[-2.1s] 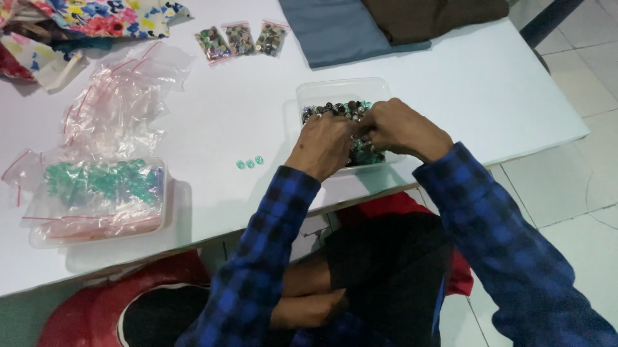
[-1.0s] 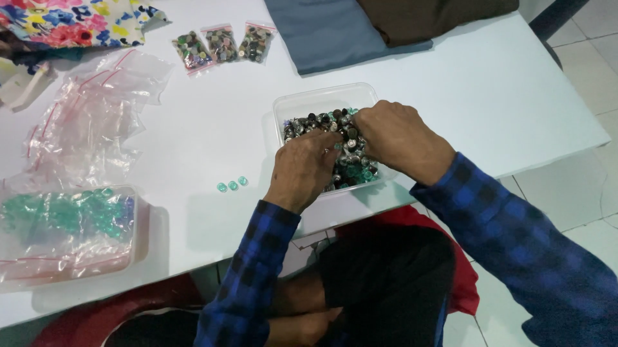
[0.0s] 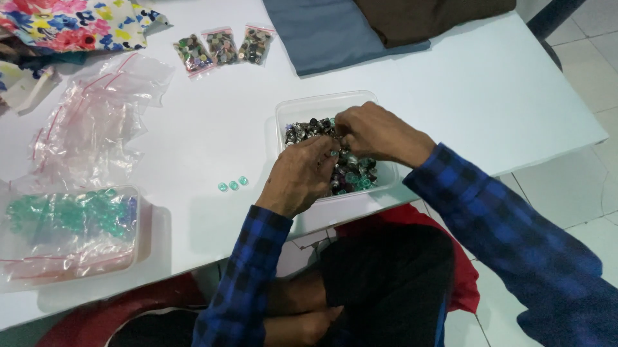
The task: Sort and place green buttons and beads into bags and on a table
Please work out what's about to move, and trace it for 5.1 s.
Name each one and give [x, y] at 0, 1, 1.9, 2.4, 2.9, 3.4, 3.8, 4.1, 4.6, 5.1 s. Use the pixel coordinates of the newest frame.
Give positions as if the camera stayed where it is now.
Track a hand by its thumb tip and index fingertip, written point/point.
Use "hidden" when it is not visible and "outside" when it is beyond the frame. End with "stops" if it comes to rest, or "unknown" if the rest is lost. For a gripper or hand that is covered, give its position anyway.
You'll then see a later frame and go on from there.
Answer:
small bunch of green buttons: hidden hidden [346, 143] [298, 147] [249, 180] [242, 173] [243, 169] [246, 169] [251, 173] [251, 172]
left hand: [335, 157]/[340, 150] [336, 159]/[337, 155] [344, 150]/[343, 138] [297, 153]/[287, 142] [242, 188]/[237, 182] [237, 182]/[229, 167] [239, 178]/[225, 159] [242, 181]/[233, 161] [249, 184]/[236, 164] [248, 184]/[235, 164]
right hand: [348, 140]/[342, 135] [362, 133]/[363, 137] [352, 142]/[346, 135] [300, 152]/[285, 135] [249, 187]/[250, 172] [250, 181]/[248, 159] [251, 179]/[245, 153] [253, 177]/[247, 154] [254, 182]/[249, 158] [257, 182]/[254, 158]

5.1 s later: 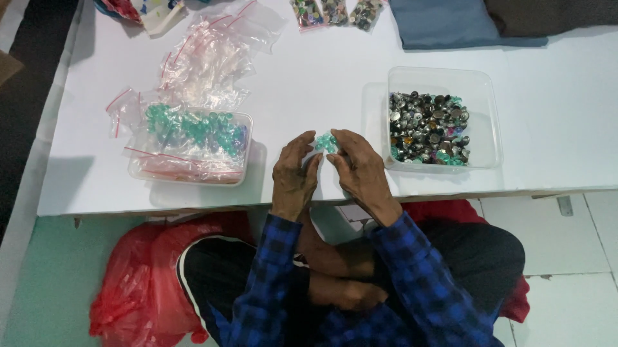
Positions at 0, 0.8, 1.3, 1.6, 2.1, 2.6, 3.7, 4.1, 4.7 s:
left hand: [320, 155]/[313, 133] [314, 154]/[311, 135] [315, 156]/[311, 136] [328, 156]/[322, 138] [425, 121]/[443, 113] [425, 110]/[448, 92] [432, 116]/[442, 105] [429, 119]/[438, 106] [427, 113]/[439, 106]
right hand: [330, 154]/[332, 130] [320, 147]/[320, 130] [322, 149]/[329, 128] [337, 165]/[337, 141] [466, 122]/[461, 121] [486, 96]/[469, 91] [464, 116]/[456, 117] [466, 125]/[460, 125] [450, 123]/[447, 117]

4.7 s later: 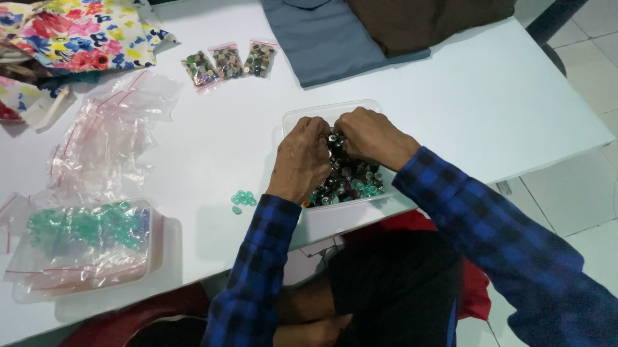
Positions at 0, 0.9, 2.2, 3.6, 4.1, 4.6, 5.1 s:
small bunch of green buttons: [243, 199] [243, 199] [243, 199] [243, 199] [243, 199] [247, 212] [248, 221]
left hand: [321, 143]/[328, 135] [329, 145]/[331, 135] [329, 143]/[337, 133] [316, 129]/[315, 122] [239, 225]/[233, 220] [247, 230]/[232, 214] [246, 240]/[238, 225]
right hand: [349, 145]/[347, 139] [350, 139]/[349, 140] [358, 131]/[369, 138] [332, 132]/[326, 123] [265, 226]/[255, 225] [254, 223]/[255, 201] [255, 231]/[249, 211]

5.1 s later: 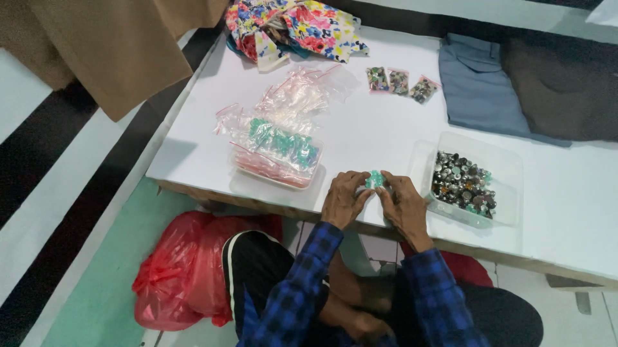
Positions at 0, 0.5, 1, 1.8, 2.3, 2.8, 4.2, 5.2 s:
small clear zip bag with red seal: hidden hidden hidden [397, 98] [399, 108] [378, 119] [384, 122] [400, 150]
left hand: [373, 190]/[371, 177] [360, 179]/[361, 169] [314, 144]/[317, 141] [383, 106]/[368, 102] [388, 113]/[386, 116] [399, 126]/[397, 129] [382, 141]/[386, 136] [403, 164]/[401, 154]
right hand: [378, 189]/[382, 172] [370, 176]/[371, 166] [325, 142]/[334, 132] [410, 100]/[406, 94] [417, 108]/[413, 104] [399, 134]/[403, 111] [400, 147]/[393, 124] [419, 170]/[410, 158]

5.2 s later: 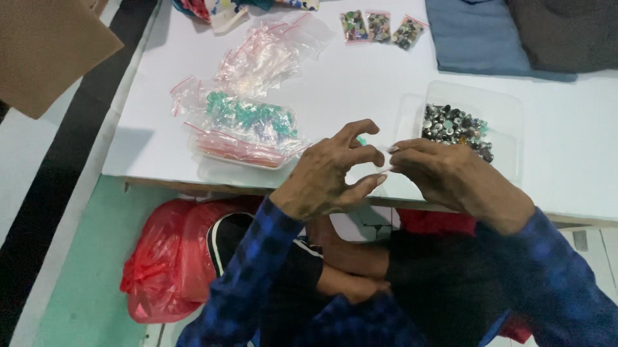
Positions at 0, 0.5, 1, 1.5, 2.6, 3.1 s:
small clear zip bag with red seal: [379, 159] [362, 143] [339, 139] [346, 143] [338, 145] [335, 143]
small bunch of green buttons: [362, 142] [362, 142] [366, 149] [363, 149] [354, 158] [353, 155]
left hand: [382, 180]/[379, 167] [354, 154]/[354, 150] [341, 148]/[339, 141] [337, 152]/[342, 132] [333, 150]/[337, 128] [326, 148]/[329, 130]
right hand: [404, 179]/[392, 165] [388, 153]/[371, 121] [376, 153]/[367, 137] [374, 151]/[372, 140] [359, 136]/[355, 117] [365, 160]/[361, 150]

